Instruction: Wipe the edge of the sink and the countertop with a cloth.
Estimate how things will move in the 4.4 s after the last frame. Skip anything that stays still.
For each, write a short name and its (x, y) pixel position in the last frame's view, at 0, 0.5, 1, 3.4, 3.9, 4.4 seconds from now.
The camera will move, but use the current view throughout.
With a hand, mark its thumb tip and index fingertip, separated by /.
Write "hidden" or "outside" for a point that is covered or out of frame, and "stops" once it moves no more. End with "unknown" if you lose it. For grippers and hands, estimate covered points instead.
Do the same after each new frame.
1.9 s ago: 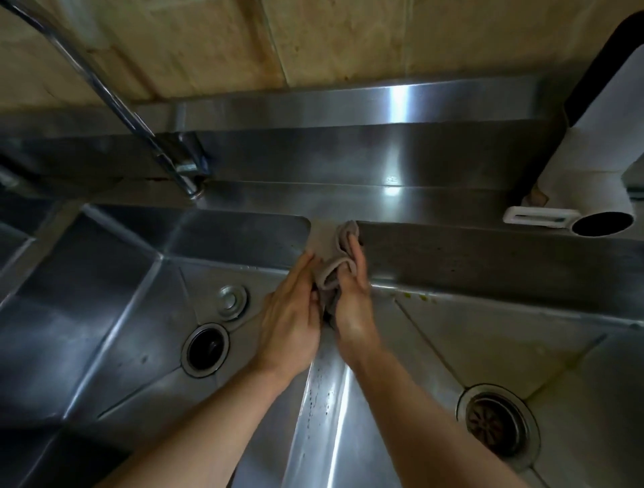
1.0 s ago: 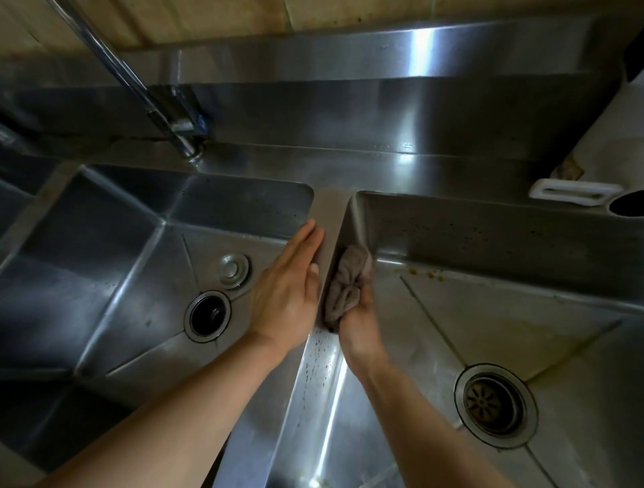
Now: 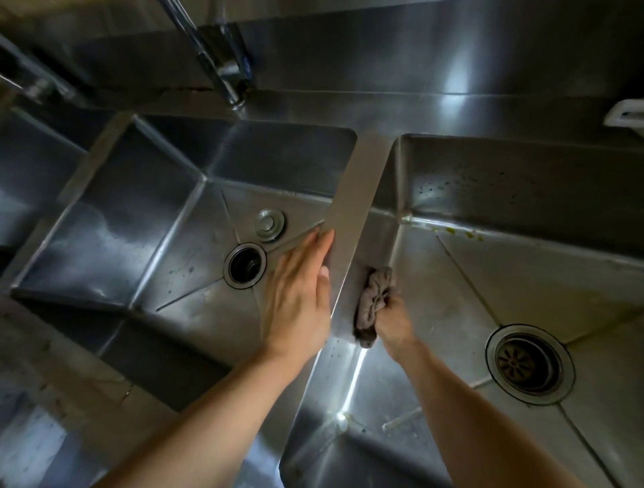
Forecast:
gray-brown cloth: (373, 302) (349, 322) (357, 336) (345, 418) (389, 487) (369, 476)
left hand: (321, 265)/(326, 228) (320, 268)/(325, 230) (320, 266)/(324, 231) (271, 383)/(282, 331) (275, 405)/(293, 357) (278, 411)/(293, 358)
right hand: (377, 297)/(367, 291) (335, 311)/(331, 306) (362, 329)/(353, 315) (345, 404)/(340, 390) (383, 471)/outside (383, 486)/outside

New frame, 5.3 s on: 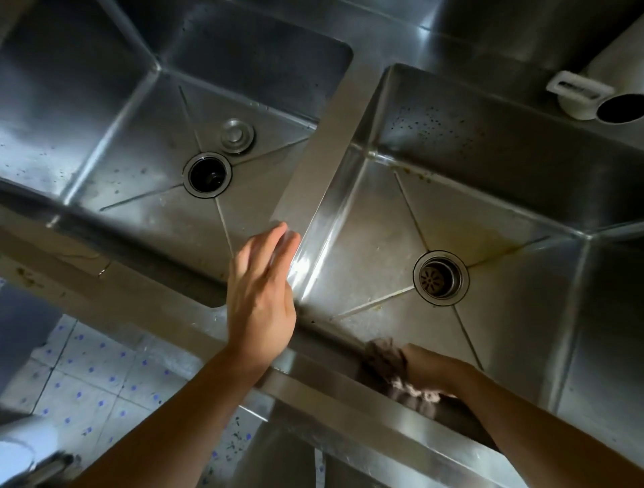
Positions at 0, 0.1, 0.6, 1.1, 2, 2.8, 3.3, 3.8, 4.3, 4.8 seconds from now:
gray-brown cloth: (392, 368) (388, 365) (318, 327) (404, 377) (405, 382) (404, 372) (491, 408) (544, 441) (535, 431) (508, 413)
left hand: (270, 277)/(291, 237) (272, 270)/(288, 234) (278, 265)/(290, 233) (271, 283)/(291, 242) (395, 332)/(402, 310) (391, 341)/(396, 329) (431, 359)/(432, 344) (463, 384)/(465, 362) (480, 393)/(477, 370) (470, 392)/(473, 373)
right hand: (392, 371)/(392, 376) (383, 370)/(383, 371) (325, 333)/(317, 321) (404, 368)/(399, 377) (410, 369)/(397, 378) (411, 375)/(406, 374) (511, 421)/(503, 419) (558, 443)/(564, 464) (565, 446)/(562, 454) (527, 429)/(514, 419)

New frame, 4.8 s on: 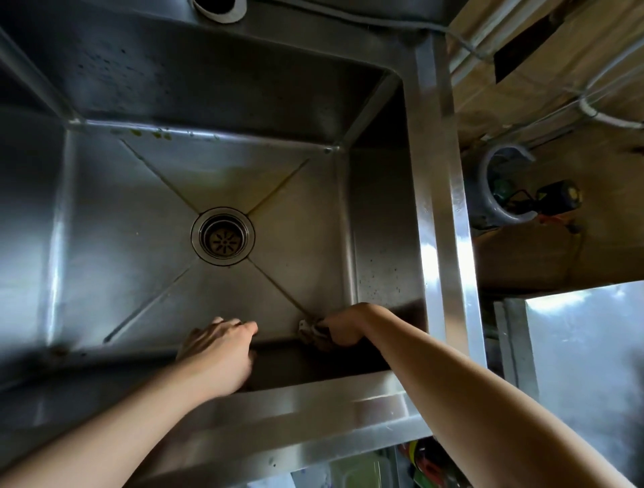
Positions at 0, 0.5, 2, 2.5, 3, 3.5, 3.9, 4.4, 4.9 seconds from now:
gray-brown cloth: (316, 332) (301, 332) (345, 309) (385, 320) (373, 312) (370, 284) (365, 274) (386, 222) (360, 236)
left hand: (256, 339)/(261, 318) (236, 337)/(244, 319) (332, 315)/(350, 287) (377, 316)/(377, 302) (367, 310)/(374, 305) (366, 273)/(371, 268) (359, 264)/(364, 261) (371, 222)/(390, 216) (350, 232)/(363, 222)
right hand: (329, 337)/(326, 332) (317, 337)/(321, 336) (459, 288)/(459, 259) (452, 263)/(477, 236) (450, 265)/(475, 240) (447, 228)/(463, 209) (437, 219)/(462, 194) (446, 157)/(465, 128) (431, 149)/(455, 115)

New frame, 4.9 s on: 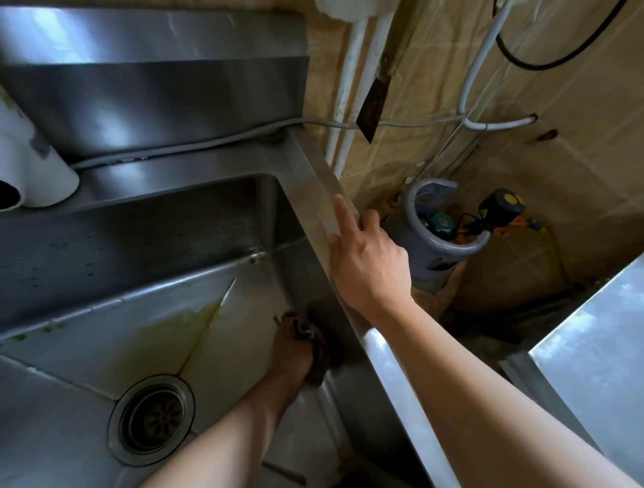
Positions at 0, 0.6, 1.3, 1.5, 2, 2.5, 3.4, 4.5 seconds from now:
gray-brown cloth: (312, 344) (291, 285) (271, 183) (267, 194) (268, 265) (292, 324) (301, 331) (350, 459)
left hand: (300, 343)/(308, 327) (291, 286)/(295, 269) (271, 198)/(273, 175) (266, 213)/(263, 191) (274, 272)/(272, 257) (282, 323)/(283, 319) (289, 314)/(279, 294) (347, 469)/(346, 451)
right hand: (332, 230)/(339, 188) (331, 228)/(339, 186) (330, 228)/(339, 183) (330, 230)/(341, 186) (329, 230)/(341, 188) (334, 228)/(342, 189) (336, 227)/(339, 190) (387, 342)/(399, 290)

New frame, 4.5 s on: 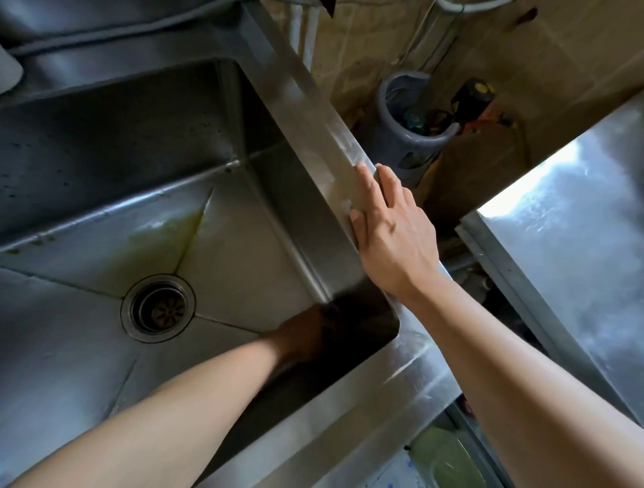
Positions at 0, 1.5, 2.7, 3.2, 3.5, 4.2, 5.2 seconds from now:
gray-brown cloth: (334, 324) (157, 427) (191, 435) outside outside outside (86, 231)
left hand: (332, 329)/(331, 320) (140, 427)/(147, 420) outside outside outside outside outside
right hand: (354, 206)/(364, 161) (185, 365)/(178, 321) (189, 427)/(183, 429) outside outside/(14, 428) outside (87, 225)/(100, 210)

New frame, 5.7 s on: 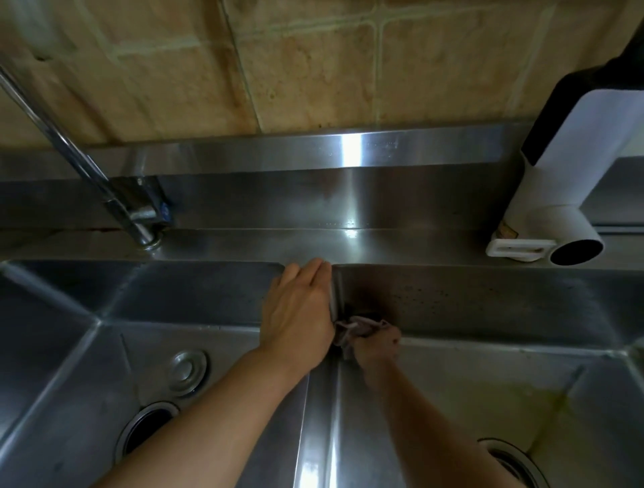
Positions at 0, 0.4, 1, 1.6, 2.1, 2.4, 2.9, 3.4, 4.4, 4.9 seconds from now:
gray-brown cloth: (360, 330) (353, 284) (380, 288) (415, 296) (424, 333) (470, 290) (461, 333) (499, 329) (544, 343) (606, 319)
left hand: (320, 300)/(327, 256) (318, 292)/(329, 246) (343, 285)/(352, 236) (356, 284)/(373, 241) (398, 295)/(421, 248) (435, 303)/(455, 252) (432, 310)/(451, 260) (471, 335)/(490, 270) (509, 334)/(542, 271) (543, 332)/(580, 267)
right hand: (351, 331)/(372, 327) (340, 283)/(357, 276) (374, 288)/(376, 276) (413, 295)/(412, 286) (421, 328)/(418, 321) (473, 279)/(469, 273) (472, 327)/(469, 330) (520, 322)/(525, 321) (566, 336)/(564, 334) (629, 313)/outside

